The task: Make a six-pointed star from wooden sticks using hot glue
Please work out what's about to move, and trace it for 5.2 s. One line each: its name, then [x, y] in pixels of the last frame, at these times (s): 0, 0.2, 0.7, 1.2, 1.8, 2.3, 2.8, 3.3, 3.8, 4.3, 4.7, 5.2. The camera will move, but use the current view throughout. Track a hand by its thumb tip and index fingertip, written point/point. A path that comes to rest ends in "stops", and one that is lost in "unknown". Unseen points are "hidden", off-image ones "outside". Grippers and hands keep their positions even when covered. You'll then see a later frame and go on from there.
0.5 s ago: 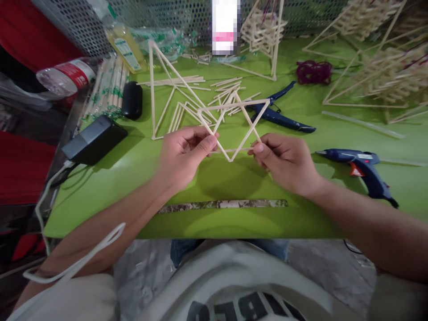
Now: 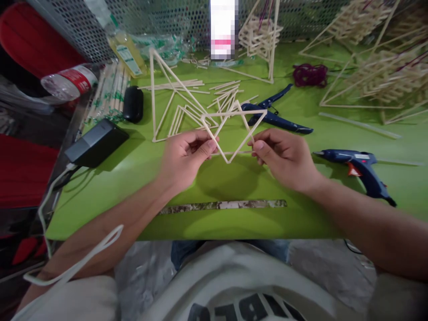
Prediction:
small wooden stick triangle: [234, 136] [234, 143] [230, 158] stops
small wooden stick triangle: [232, 130] [232, 137] [229, 152] stops
small wooden stick triangle: [189, 121] [189, 121] [190, 122] [190, 122] [228, 153] [231, 156] stops
left hand: [220, 143]/[220, 143] [221, 147]/[219, 151] [191, 133]/[188, 133] [191, 132]/[192, 138] [223, 166]/[226, 172] [212, 169]/[213, 156] [210, 168]/[213, 168] [211, 168]/[213, 169] [212, 167]/[214, 170] [211, 168]/[215, 167] [211, 166]/[214, 169] [210, 169]/[218, 160]
right hand: [249, 145]/[251, 154] [246, 147]/[251, 156] [245, 155]/[247, 162] [247, 149]/[253, 158] [244, 155]/[252, 164] [245, 155]/[252, 163] [247, 168]/[242, 168] [248, 167]/[247, 169] [249, 168]/[251, 169] [249, 170]/[252, 172] stops

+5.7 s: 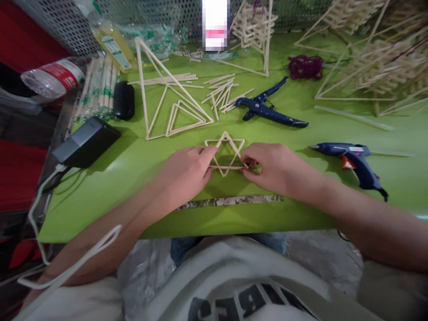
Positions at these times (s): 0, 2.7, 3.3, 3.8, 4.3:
blue hot glue gun: [349, 156] [369, 136] [276, 136] [273, 144] hidden
left hand: [206, 166]/[213, 155] [214, 169]/[211, 147] [214, 176]/[216, 148] [215, 175]/[215, 149] [212, 172]/[217, 150]
right hand: [247, 167]/[248, 169] [355, 148]/[343, 156] [254, 140]/[256, 154] [252, 148]/[257, 155] unknown

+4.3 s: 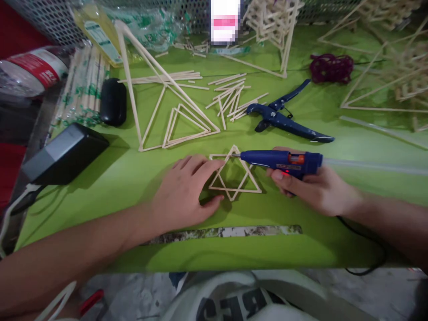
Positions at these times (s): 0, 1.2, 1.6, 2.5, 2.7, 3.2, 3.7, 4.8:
left hand: [217, 192]/[223, 166] [217, 190]/[224, 166] [216, 190]/[224, 166] [217, 192]/[226, 167] [217, 191]/[227, 165] [218, 188]/[226, 171] [217, 186]/[225, 175] [216, 188]/[218, 188]

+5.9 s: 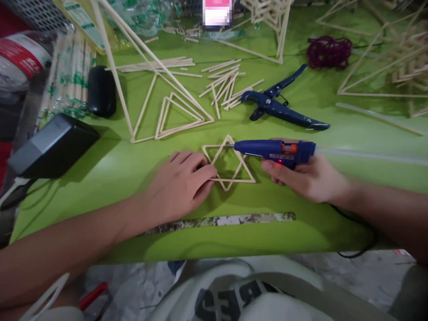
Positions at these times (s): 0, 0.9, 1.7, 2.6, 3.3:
left hand: [210, 178]/[212, 178] [209, 177]/[217, 169] stops

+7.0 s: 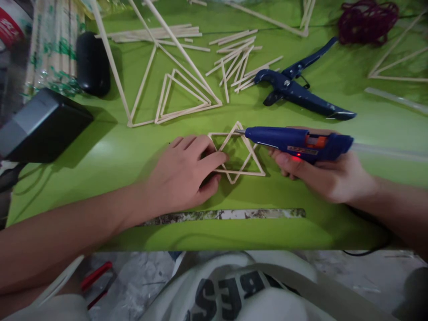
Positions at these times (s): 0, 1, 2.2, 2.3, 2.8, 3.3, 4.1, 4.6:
blue hot glue gun: [304, 145] [304, 146] outside [412, 124] [326, 128] [321, 134] stops
right hand: [270, 159]/[280, 161] [268, 164]/[284, 161] outside/[369, 149] [371, 147]/[327, 148] [299, 141]/[290, 155] [288, 146]/[296, 165] [289, 146]/[297, 167] [289, 147]/[306, 171]

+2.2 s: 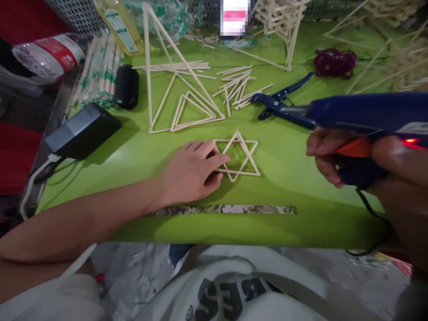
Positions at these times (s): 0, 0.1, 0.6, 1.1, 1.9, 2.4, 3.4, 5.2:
blue hot glue gun: [381, 120] [346, 130] [305, 136] [303, 141] [303, 141] [303, 142] [303, 143] hidden
right hand: [369, 142]/[326, 147] [323, 145]/[301, 149] [284, 145]/[281, 159] [277, 151]/[286, 168] [278, 150]/[287, 169] [278, 151]/[294, 173] [277, 152]/[298, 175] unknown

